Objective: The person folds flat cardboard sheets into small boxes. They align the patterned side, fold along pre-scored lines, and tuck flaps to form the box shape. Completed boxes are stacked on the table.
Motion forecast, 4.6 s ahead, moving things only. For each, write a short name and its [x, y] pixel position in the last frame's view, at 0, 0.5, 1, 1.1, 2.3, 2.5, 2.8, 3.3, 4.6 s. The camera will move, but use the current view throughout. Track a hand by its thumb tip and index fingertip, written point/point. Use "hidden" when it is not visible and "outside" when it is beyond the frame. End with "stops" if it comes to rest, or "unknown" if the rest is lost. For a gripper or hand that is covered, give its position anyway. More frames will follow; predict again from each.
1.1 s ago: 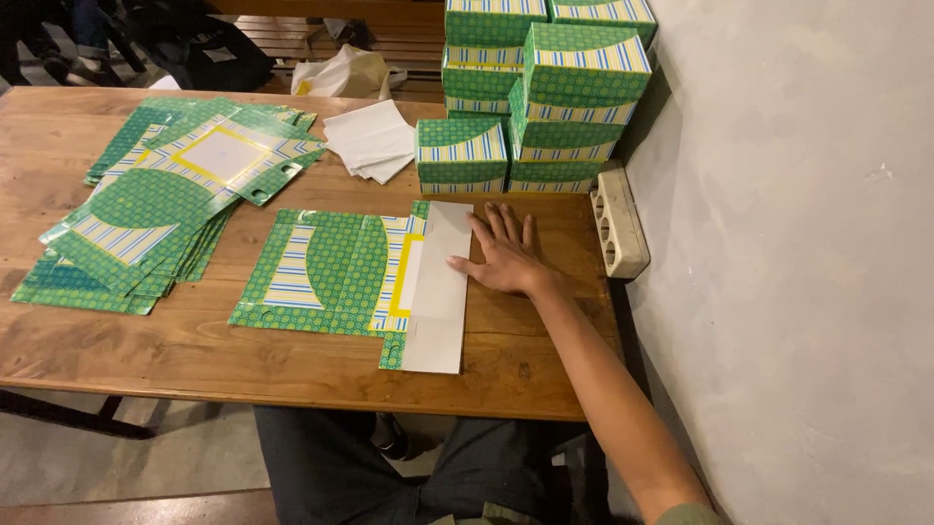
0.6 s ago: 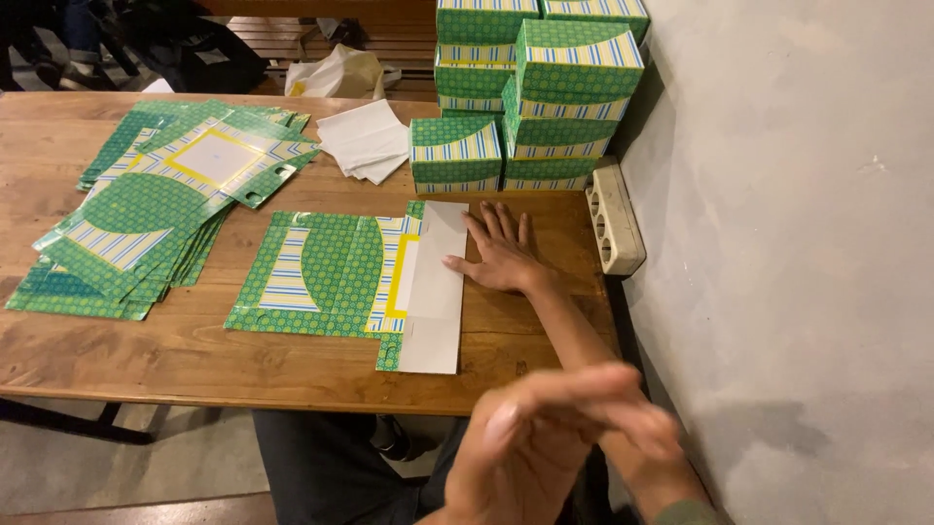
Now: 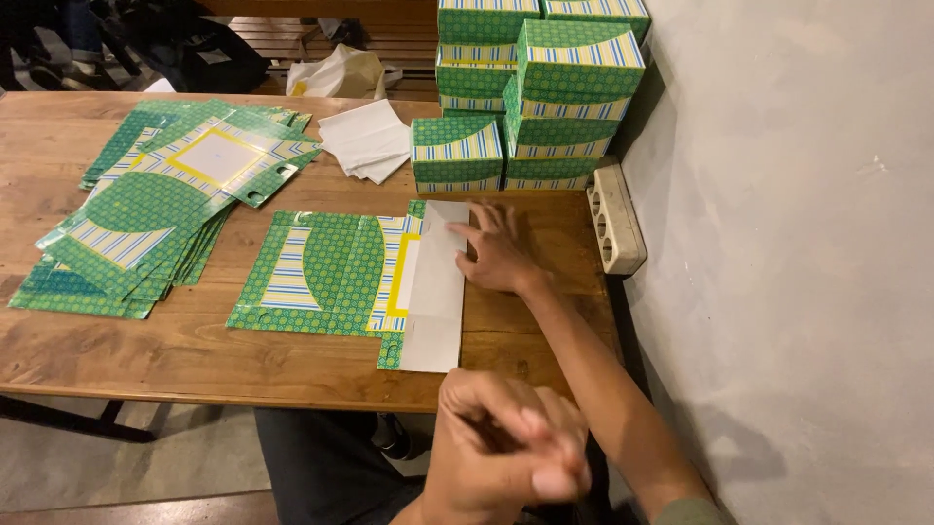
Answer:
green patterned cardboard box sheet with white inside: [356, 279] [366, 278] [330, 257] [318, 254] [423, 233] [421, 234] [419, 246] [437, 267] [441, 267]
right hand: [454, 257]/[443, 227] [448, 294]/[430, 282] [454, 238]/[446, 232] [448, 236]/[457, 223] [472, 340]/[495, 354] [504, 334]/[509, 328] [510, 336]/[511, 335] [492, 367]/[475, 359] [489, 341]/[512, 293]

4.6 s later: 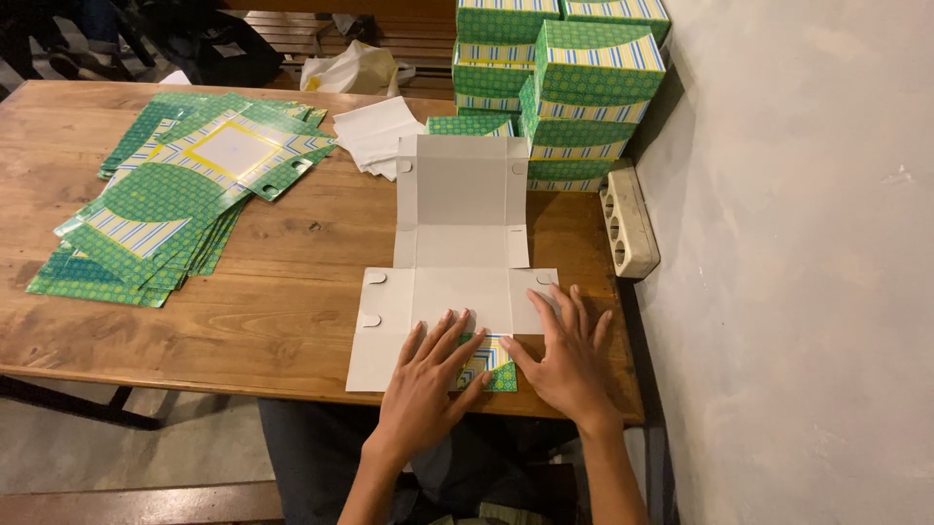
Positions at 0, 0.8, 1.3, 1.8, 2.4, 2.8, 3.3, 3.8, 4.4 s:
left hand: [490, 377]/[488, 329] [489, 377]/[487, 330] [489, 378]/[486, 331] [487, 377]/[485, 330] [488, 377]/[485, 329] [489, 378]/[485, 331] [483, 376]/[478, 332] [380, 384]/[331, 346] [422, 400]/[385, 345]
right hand: [503, 342]/[527, 295] [501, 365]/[519, 302] [514, 334]/[519, 306] [500, 387]/[511, 307] [502, 352]/[514, 306] [509, 331]/[514, 309] [501, 373]/[509, 307] [495, 379]/[495, 325] [496, 374]/[455, 314]

